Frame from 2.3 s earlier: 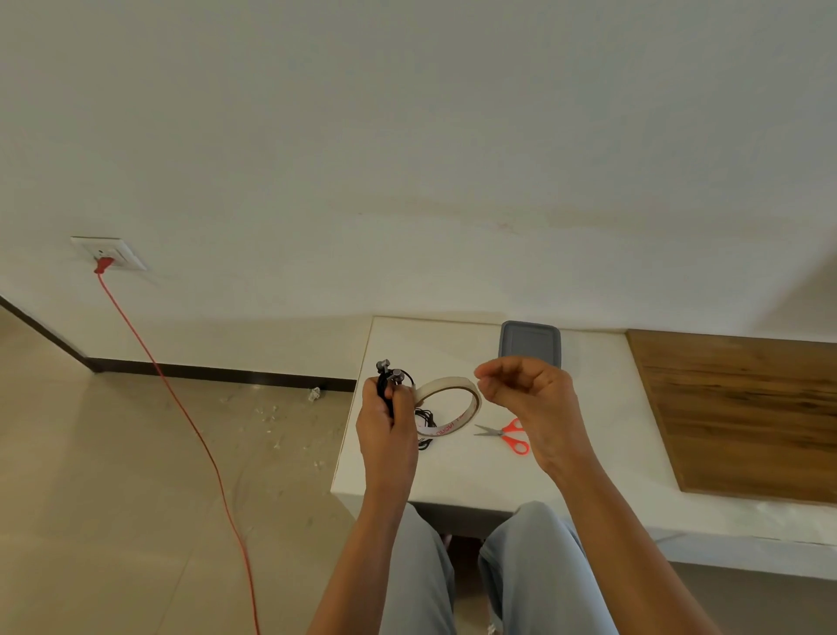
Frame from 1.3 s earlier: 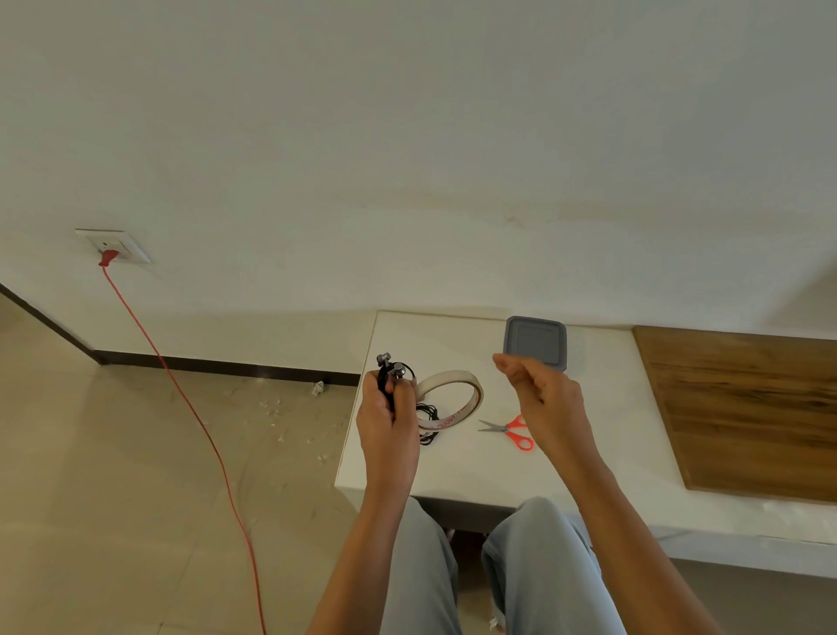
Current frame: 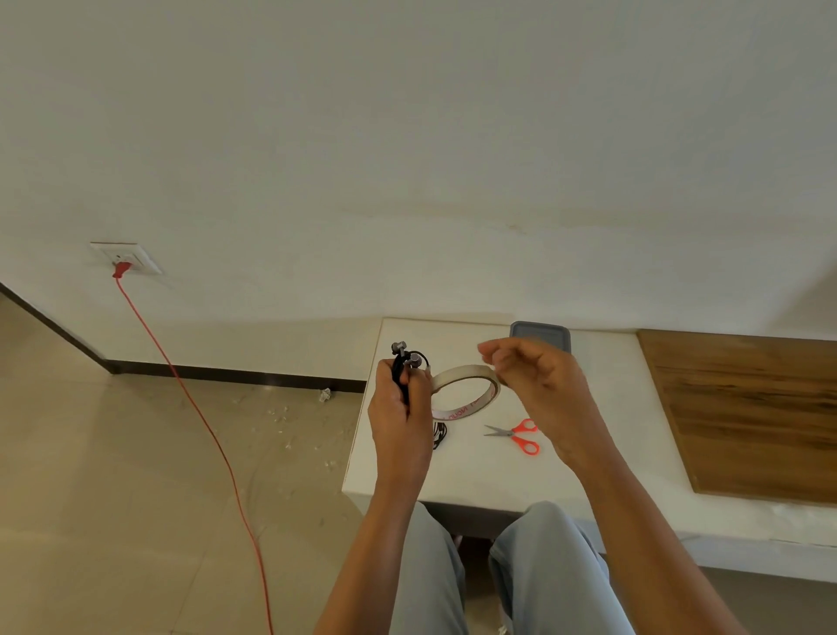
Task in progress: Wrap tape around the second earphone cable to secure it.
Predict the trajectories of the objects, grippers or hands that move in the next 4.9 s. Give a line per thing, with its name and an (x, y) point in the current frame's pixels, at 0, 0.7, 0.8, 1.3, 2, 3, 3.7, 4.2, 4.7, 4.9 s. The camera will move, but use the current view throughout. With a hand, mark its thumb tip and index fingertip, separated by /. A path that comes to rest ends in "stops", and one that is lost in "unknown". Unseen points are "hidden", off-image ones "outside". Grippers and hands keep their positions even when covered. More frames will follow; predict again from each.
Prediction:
coiled black earphones: (405, 368) (425, 362) (427, 362) (431, 363) (431, 357) (429, 357) (426, 355) (423, 357) (426, 345) (426, 345)
roll of tape: (463, 393) (474, 410) (476, 413) (473, 420) (470, 417) (470, 418) (471, 413) (471, 413) (478, 404) (477, 402)
left hand: (414, 368)/(420, 383) (435, 367)/(437, 379) (437, 366)/(438, 379) (440, 368)/(439, 384) (437, 365)/(437, 380) (436, 362)/(435, 381) (432, 360)/(431, 379) (431, 362)/(431, 380) (436, 352)/(437, 365) (437, 350)/(438, 363)
right hand: (488, 353)/(480, 352) (484, 386)/(473, 392) (482, 390)/(477, 397) (482, 396)/(476, 405) (484, 392)/(472, 394) (487, 394)/(473, 393) (491, 387)/(472, 388) (493, 394)/(472, 388) (496, 383)/(476, 378) (496, 383)/(477, 375)

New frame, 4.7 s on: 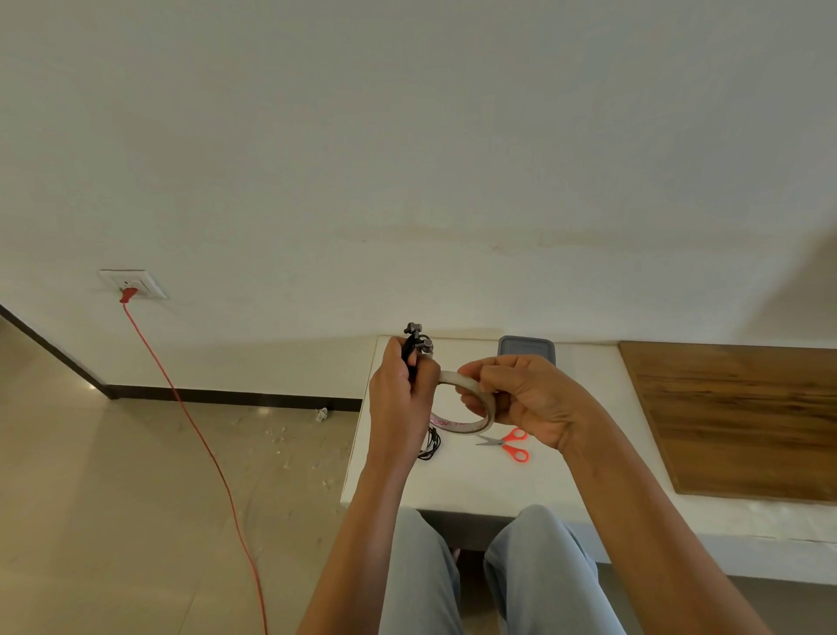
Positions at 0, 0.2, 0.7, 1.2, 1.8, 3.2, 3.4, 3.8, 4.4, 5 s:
coiled black earphones: (413, 351) (414, 350) (404, 346) (412, 355) (391, 355) (375, 361) (369, 361) (366, 373) (416, 380) (400, 390)
roll of tape: (460, 402) (460, 400) (442, 385) (442, 385) (437, 382) (429, 380) (429, 379) (426, 382) (457, 402) (467, 411)
left hand: (423, 357)/(424, 368) (423, 356)/(425, 366) (406, 353)/(408, 363) (419, 358)/(412, 368) (398, 359)/(397, 373) (381, 362)/(385, 378) (378, 364)/(383, 381) (382, 384)/(380, 393) (452, 392)/(432, 389) (436, 398)/(416, 396)
right hand: (476, 383)/(458, 379) (477, 383)/(459, 376) (472, 367)/(472, 374) (471, 368)/(473, 382) (477, 367)/(469, 378) (465, 351)/(463, 366) (470, 349)/(465, 362) (489, 338)/(479, 351) (477, 350)/(468, 368) (488, 343)/(478, 359)

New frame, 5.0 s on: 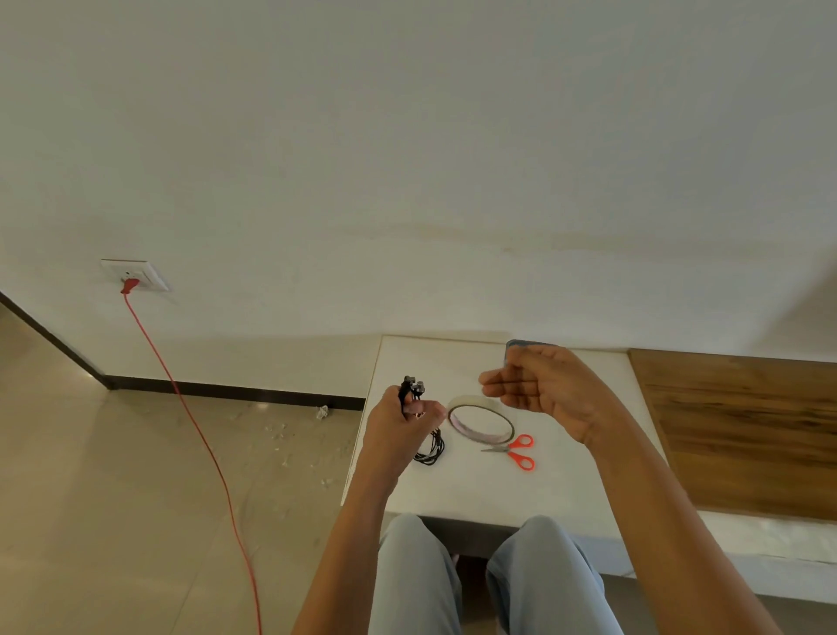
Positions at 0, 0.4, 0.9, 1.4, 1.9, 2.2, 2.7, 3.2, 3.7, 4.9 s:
coiled black earphones: (409, 395) (452, 357) (465, 371) (463, 375) (468, 375) (467, 377) (465, 404) (469, 401) (455, 406) (435, 428)
roll of tape: (480, 420) (466, 426) (462, 424) (468, 429) (467, 427) (468, 432) (477, 441) (479, 433) stops
left hand: (447, 405)/(426, 403) (498, 390)/(466, 364) (460, 384)/(489, 386) (469, 378)/(487, 386) (458, 374)/(480, 380) (451, 378)/(471, 393) (454, 394)/(471, 410) (464, 390)/(465, 394) (457, 380)/(463, 394) (427, 421)/(438, 427)
right hand: (504, 350)/(493, 366) (489, 352)/(480, 371) (480, 354)/(471, 373) (488, 350)/(463, 367) (466, 383)/(479, 382) (463, 385)/(478, 381) (467, 397)/(492, 398) (469, 385)/(496, 386) (460, 398)/(462, 387) (474, 449)/(479, 440)

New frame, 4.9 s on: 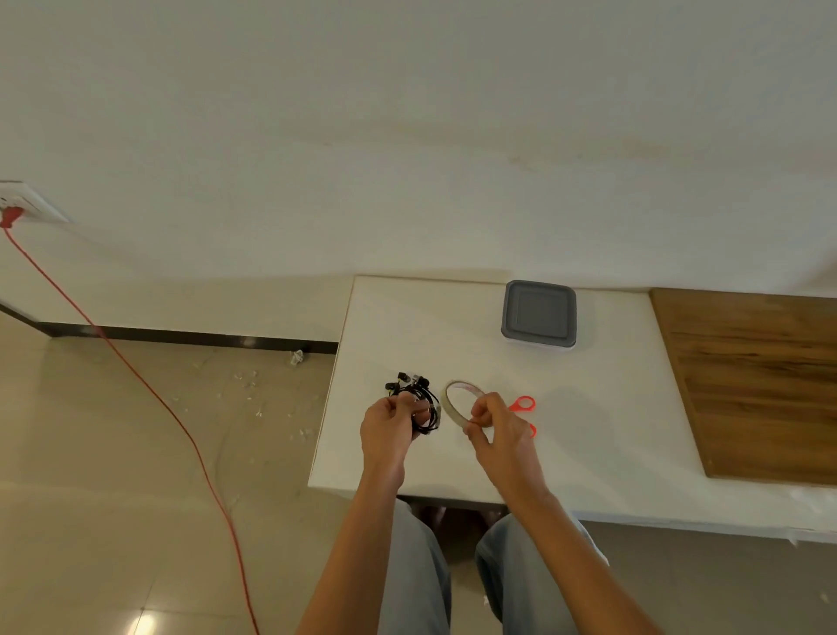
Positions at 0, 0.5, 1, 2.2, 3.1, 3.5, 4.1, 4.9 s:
coiled black earphones: (417, 403) (425, 420) (415, 412) (419, 395) (424, 403) (424, 413) (419, 397) (428, 380)
roll of tape: (466, 406) (465, 427) (462, 423) (452, 409) (464, 407) (470, 409) (466, 431) (466, 431)
orange-handled scissors: (517, 414) (517, 414) (517, 414) (515, 445) (453, 425) (455, 423) (454, 422) (446, 466)
left hand: (407, 395)/(422, 402) (415, 407)/(428, 418) (417, 408)/(408, 415) (424, 393)/(419, 404) (421, 396)/(427, 401) (419, 405)/(436, 409) (416, 390)/(431, 394) (424, 378)/(429, 384)
right hand: (466, 426)/(473, 416) (478, 427)/(472, 424) (478, 407)/(471, 412) (520, 447)/(524, 443) (452, 424)/(438, 431) (455, 418)/(440, 423) (447, 437)/(457, 430) (442, 463)/(445, 449)

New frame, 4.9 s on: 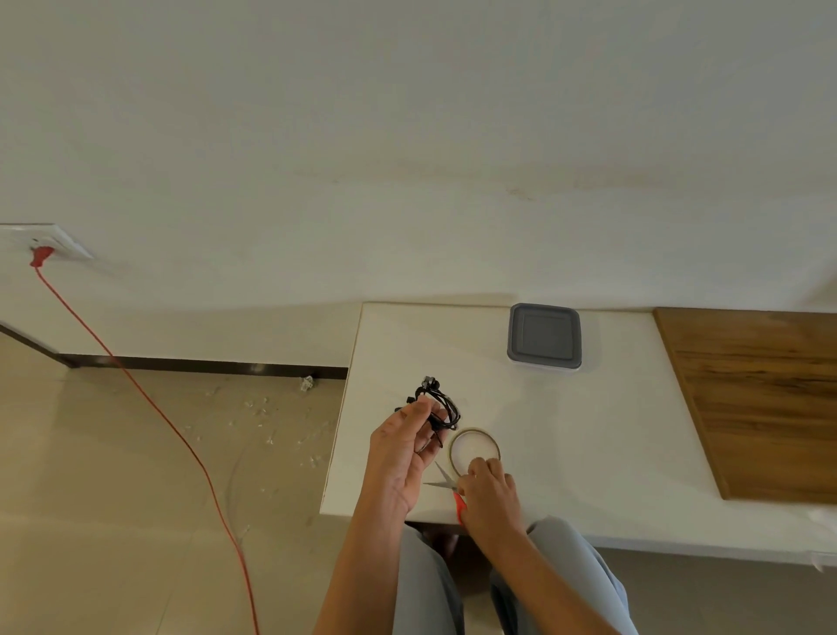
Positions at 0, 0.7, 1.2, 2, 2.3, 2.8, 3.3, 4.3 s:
coiled black earphones: (437, 405) (441, 392) (447, 387) (459, 407) (460, 407) (465, 408) (468, 409) (458, 422)
left hand: (433, 403)/(437, 408) (437, 400)/(442, 401) (437, 398)/(443, 390) (451, 403)/(446, 394) (452, 407)/(441, 392) (461, 408)/(439, 387) (460, 414)/(456, 407) (441, 399)/(454, 403)
right hand: (453, 488)/(456, 473) (452, 414)/(447, 399) (450, 395)/(441, 385) (463, 397)/(456, 397) (470, 399)/(460, 401) (470, 401)/(465, 396) (463, 410)/(467, 402) (459, 412)/(455, 407)

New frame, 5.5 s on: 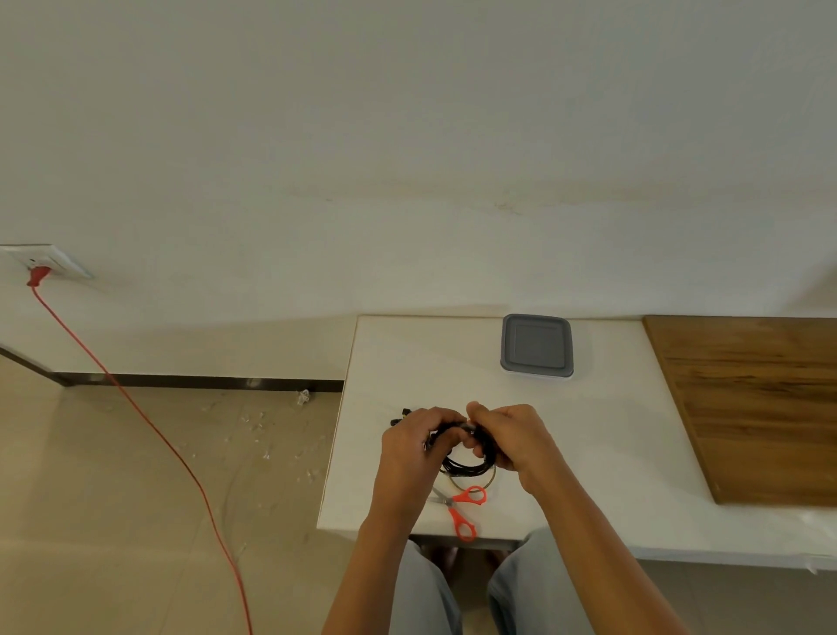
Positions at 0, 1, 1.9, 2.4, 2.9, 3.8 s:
left hand: (455, 423)/(459, 417) (447, 414)/(451, 405) (448, 414)/(460, 422) (450, 417)/(466, 424) (454, 420)/(455, 414) (438, 421)/(447, 408)
right hand: (471, 402)/(464, 430) (455, 421)/(456, 406) (457, 441)/(455, 422) (462, 423)/(459, 419) (464, 405)/(459, 406) (446, 417)/(441, 428)

